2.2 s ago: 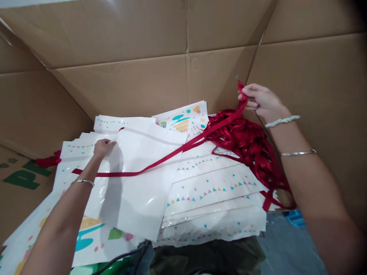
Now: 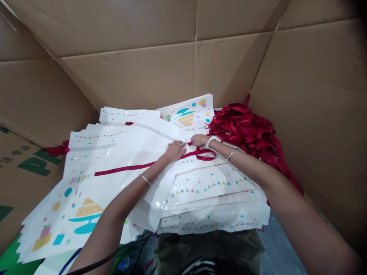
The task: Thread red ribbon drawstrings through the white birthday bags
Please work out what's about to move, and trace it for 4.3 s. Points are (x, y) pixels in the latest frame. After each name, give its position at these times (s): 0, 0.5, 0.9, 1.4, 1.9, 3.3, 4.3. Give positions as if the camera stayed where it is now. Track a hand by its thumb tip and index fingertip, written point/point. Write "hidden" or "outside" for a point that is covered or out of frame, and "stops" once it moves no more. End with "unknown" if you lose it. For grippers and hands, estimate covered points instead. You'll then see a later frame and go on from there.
red ribbon: hidden (187, 155) (189, 154) (187, 154) (189, 155) hidden (207, 147)

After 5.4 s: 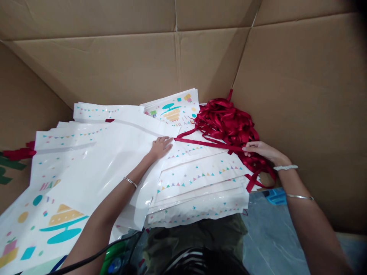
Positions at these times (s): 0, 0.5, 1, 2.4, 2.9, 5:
white birthday bag: (126, 172) (127, 172) (123, 175) (134, 175) (135, 175) (174, 170)
red ribbon: (206, 144) (205, 143) (200, 144) (185, 136) (185, 145) (134, 186)
left hand: (171, 144)/(173, 138) (172, 145)/(172, 138) (169, 145)/(168, 146) (172, 148)/(174, 148) (172, 147)/(174, 148) (135, 132)/(133, 134)
right hand: (243, 149)/(247, 153) (235, 149)/(235, 149) (227, 150)/(227, 151) (180, 140)/(183, 142) (176, 136)/(178, 138) (198, 116)/(199, 120)

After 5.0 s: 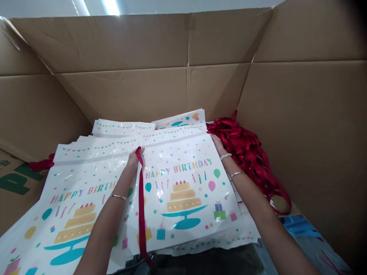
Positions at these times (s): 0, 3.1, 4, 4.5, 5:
white birthday bag: (182, 187) (152, 189) stops
red ribbon: (141, 202) (110, 154) stops
red ribbon: hidden (191, 150) (197, 147) (197, 147) (183, 151)
left hand: (146, 147)/(144, 149) (142, 143)/(136, 141) (177, 152)/(174, 151) (179, 151)/(179, 152) (177, 150)/(177, 151)
right hand: (207, 134)/(206, 137) (183, 120)/(182, 120) (179, 150)/(174, 151) (181, 151)/(178, 152) (181, 147)/(185, 152)

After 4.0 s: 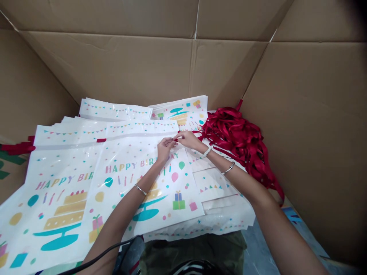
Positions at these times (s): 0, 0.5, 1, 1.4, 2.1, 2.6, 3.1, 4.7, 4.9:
red ribbon: (198, 137) (199, 138) (183, 142) (181, 141) (179, 141) (176, 140) (185, 141) (197, 138) (196, 138)
right hand: (178, 139)/(173, 141) (180, 141)/(177, 142) (181, 137)/(184, 142) (184, 145)/(182, 143) (182, 143)/(183, 145) (180, 139)/(182, 142) (185, 136)/(185, 136) (195, 106)/(197, 112) (195, 107)/(197, 113)

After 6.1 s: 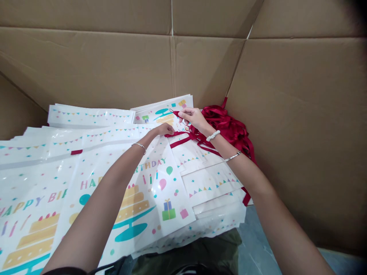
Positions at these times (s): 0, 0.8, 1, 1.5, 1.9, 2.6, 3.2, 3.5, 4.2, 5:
white birthday bag: (129, 192) (127, 197) stops
thin metal threading needle: (186, 118) (213, 112) (206, 118) (207, 124) hidden hidden hidden hidden hidden hidden
left hand: (174, 134)/(172, 135) (169, 146)/(172, 147) (169, 148)/(172, 150) stops
right hand: (176, 112)/(180, 118) (168, 132)/(170, 134) (171, 138)/(173, 139) (174, 140)/(175, 142) (169, 142)/(172, 143) (166, 138)/(171, 140) (196, 137)/(195, 139) (185, 138)/(184, 141) (167, 142)/(168, 143) (165, 141)/(168, 142)

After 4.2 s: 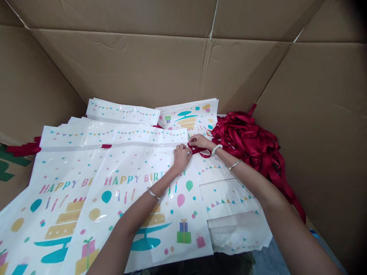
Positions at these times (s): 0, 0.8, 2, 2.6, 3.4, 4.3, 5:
red ribbon: (201, 151) (201, 151) (202, 147) (204, 145) (202, 147) (195, 147) (195, 146)
right hand: (188, 145)/(189, 145) (187, 143)/(190, 144) (200, 136)/(197, 134) (215, 131)/(215, 132) (213, 144)/(212, 147) (194, 145)/(191, 146) (199, 146)/(197, 147)

